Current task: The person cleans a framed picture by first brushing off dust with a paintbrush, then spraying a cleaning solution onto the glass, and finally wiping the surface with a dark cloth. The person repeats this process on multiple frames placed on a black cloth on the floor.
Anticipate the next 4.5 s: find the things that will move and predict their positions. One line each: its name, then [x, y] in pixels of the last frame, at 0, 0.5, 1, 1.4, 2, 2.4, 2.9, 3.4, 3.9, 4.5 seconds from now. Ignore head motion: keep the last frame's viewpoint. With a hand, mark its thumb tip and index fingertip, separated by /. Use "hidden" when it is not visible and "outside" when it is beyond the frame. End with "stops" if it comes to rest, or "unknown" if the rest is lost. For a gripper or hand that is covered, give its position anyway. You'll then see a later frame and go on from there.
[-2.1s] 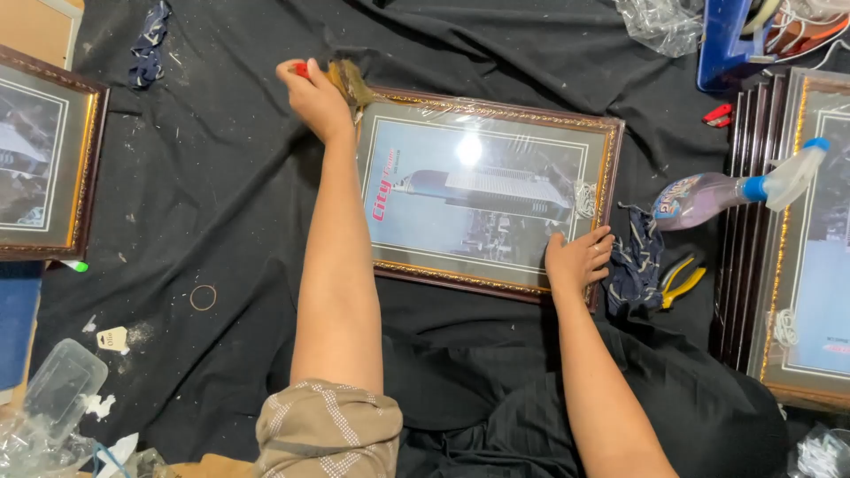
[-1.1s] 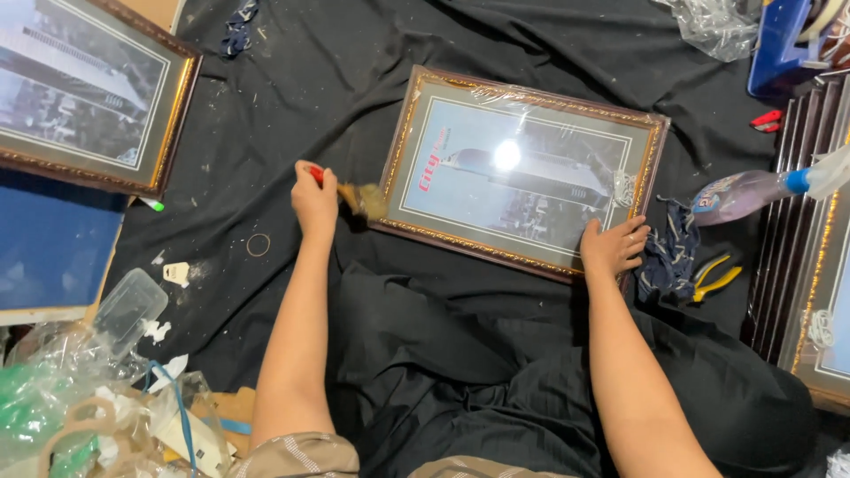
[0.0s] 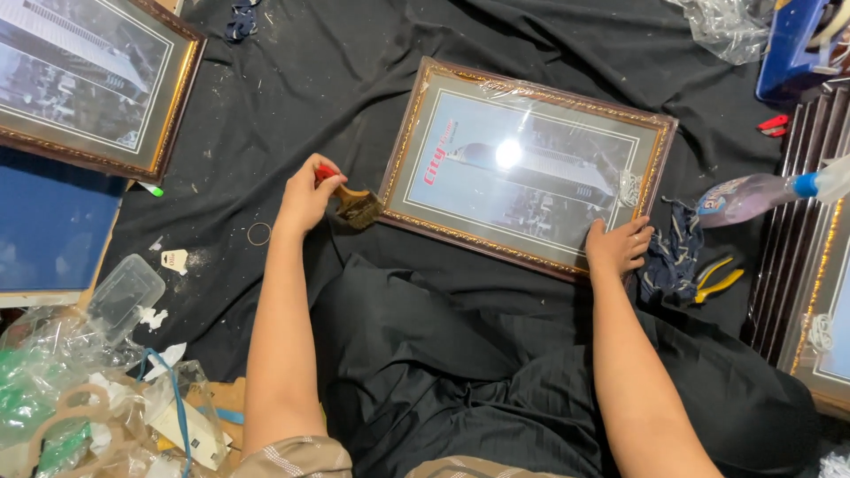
paintbrush with red-tipped wooden handle: [345, 197] [385, 110] [425, 23] [410, 96] [371, 209] [423, 124] [470, 63] [414, 168] [430, 200] [512, 78]
left hand: [341, 179]/[338, 175] [380, 91]/[376, 91] [418, 16]/[418, 13] [408, 96]/[402, 91] [371, 204]/[370, 196] [433, 109]/[425, 103] [463, 67]/[471, 64] [409, 178]/[420, 170] [441, 194]/[435, 184] [512, 71]/[516, 69]

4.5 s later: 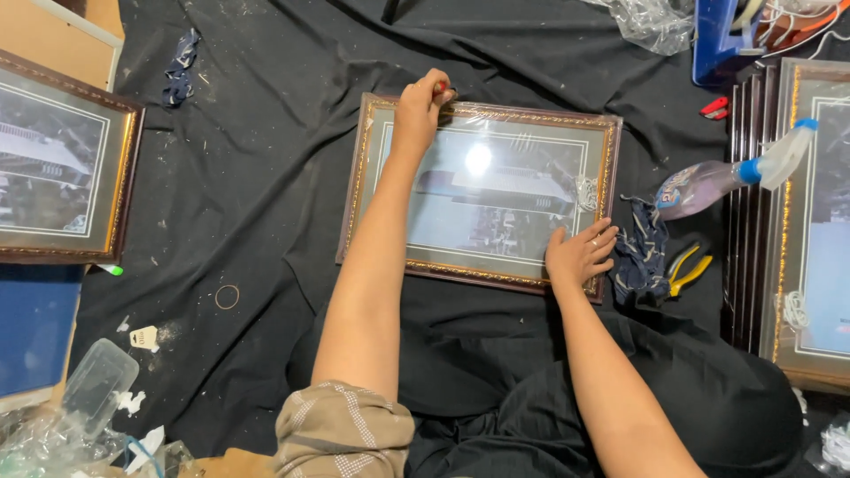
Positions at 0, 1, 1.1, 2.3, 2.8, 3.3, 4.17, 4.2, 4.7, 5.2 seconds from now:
paintbrush with red-tipped wooden handle: [442, 101] [445, 281] [450, 274] [506, 195] [537, 193] [555, 120] [561, 220] [563, 212] [603, 116] [592, 231]
left hand: [441, 94]/[444, 92] [452, 273]/[454, 258] [451, 260]/[451, 241] [449, 257]/[440, 257] [453, 276]/[440, 259] [450, 274]/[437, 259] stops
right hand: [565, 230]/[611, 222] [447, 300]/[460, 293] [445, 287]/[461, 281] [503, 204]/[508, 196] [519, 202]/[532, 196] [553, 129]/[547, 106] [550, 229]/[546, 218] [552, 220]/[553, 209] [601, 124]/[601, 111] [590, 245]/[589, 230]

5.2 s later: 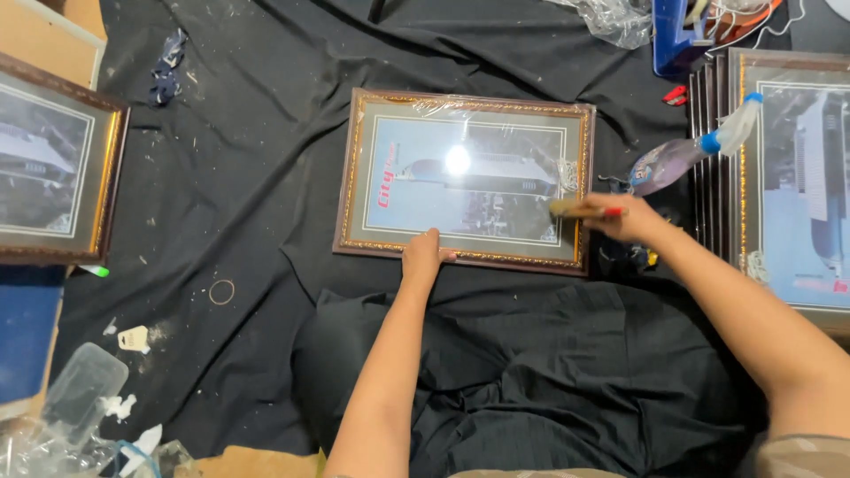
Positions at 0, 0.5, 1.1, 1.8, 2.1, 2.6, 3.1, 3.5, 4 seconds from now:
paintbrush with red-tipped wooden handle: [583, 210] [579, 243] [374, 249] [491, 217] [591, 199] [355, 190] [422, 159] [586, 152] [386, 139]
left hand: [454, 256]/[436, 248] [425, 220]/[416, 223] [262, 209]/[271, 209] [275, 207]/[283, 205] [288, 205]/[298, 199] [299, 193]/[308, 193] [330, 184]/[334, 187] [330, 190]/[336, 194] [340, 187]/[332, 192]
right hand: [582, 223]/[580, 209] [572, 258]/[567, 231] [369, 268]/[367, 251] [478, 223]/[475, 211] [587, 206]/[579, 202] [352, 203]/[348, 190] [411, 160]/[409, 148] [590, 158]/[575, 146] [386, 151]/[382, 141]

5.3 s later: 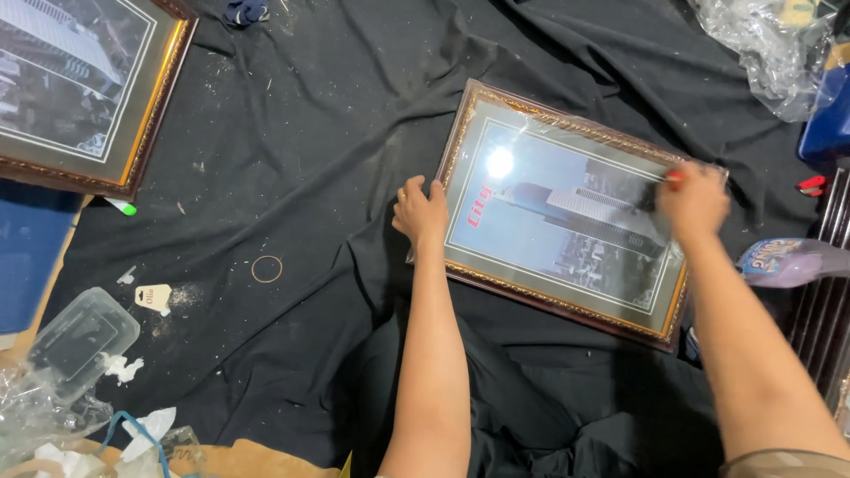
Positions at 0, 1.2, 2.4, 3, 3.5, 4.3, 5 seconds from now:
paintbrush with red-tipped wooden handle: [679, 178] [497, 109] [717, 343] [718, 331] outside outside outside
left hand: [434, 183]/[422, 182] [382, 175]/[388, 167] [425, 226]/[418, 220] [597, 290]/[610, 284] [686, 341]/[692, 337] [747, 358]/[775, 320] [761, 330]/[751, 306]
right hand: [670, 189]/[676, 172] [479, 111]/[478, 100] [723, 321]/[707, 319] [741, 324]/[713, 317] outside outside outside

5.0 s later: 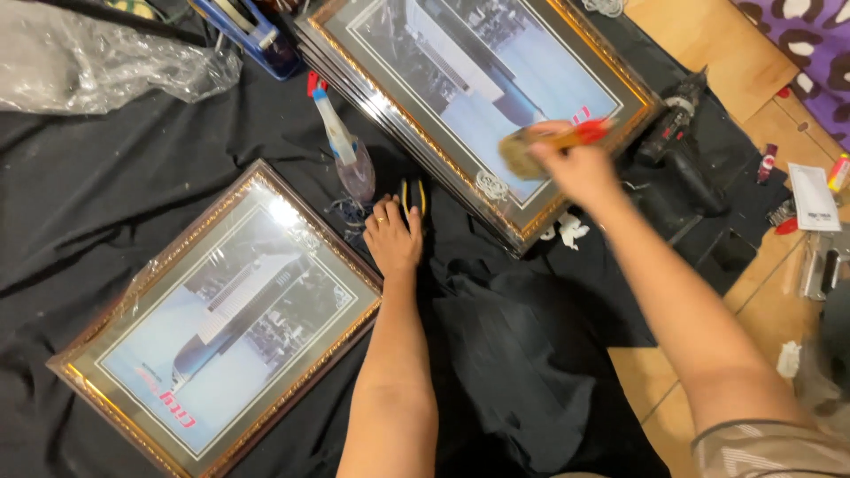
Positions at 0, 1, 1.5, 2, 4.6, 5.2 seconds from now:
paintbrush with red-tipped wooden handle: [550, 143] [612, 24] [413, 128] hidden hidden [317, 180]
right hand: [532, 148]/[534, 129] [596, 29]/[597, 10] [408, 130]/[397, 119] outside outside [294, 190]/[275, 161]

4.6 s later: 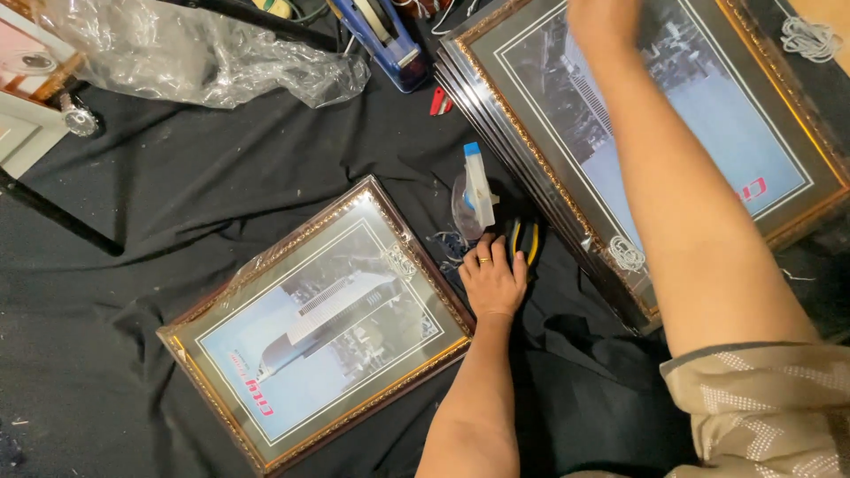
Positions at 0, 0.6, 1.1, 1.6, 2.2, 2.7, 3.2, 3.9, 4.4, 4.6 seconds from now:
paintbrush with red-tipped wooden handle: hidden [469, 291] [426, 281] [424, 301] [342, 431] [439, 331] outside outside [216, 415] [165, 352]
left hand: [520, 251]/[503, 241] [515, 261]/[498, 248] [286, 418]/[287, 404] [245, 427]/[235, 427] [220, 447]/[224, 443] outside/[174, 458] outside outside outside outside/[171, 472]
right hand: [563, 4]/outside [439, 293]/[430, 265] [408, 280]/[404, 269] [410, 297]/[402, 289] [350, 438]/[328, 418] [432, 334]/[430, 320] outside outside [206, 427]/[199, 412] [161, 355]/[144, 351]

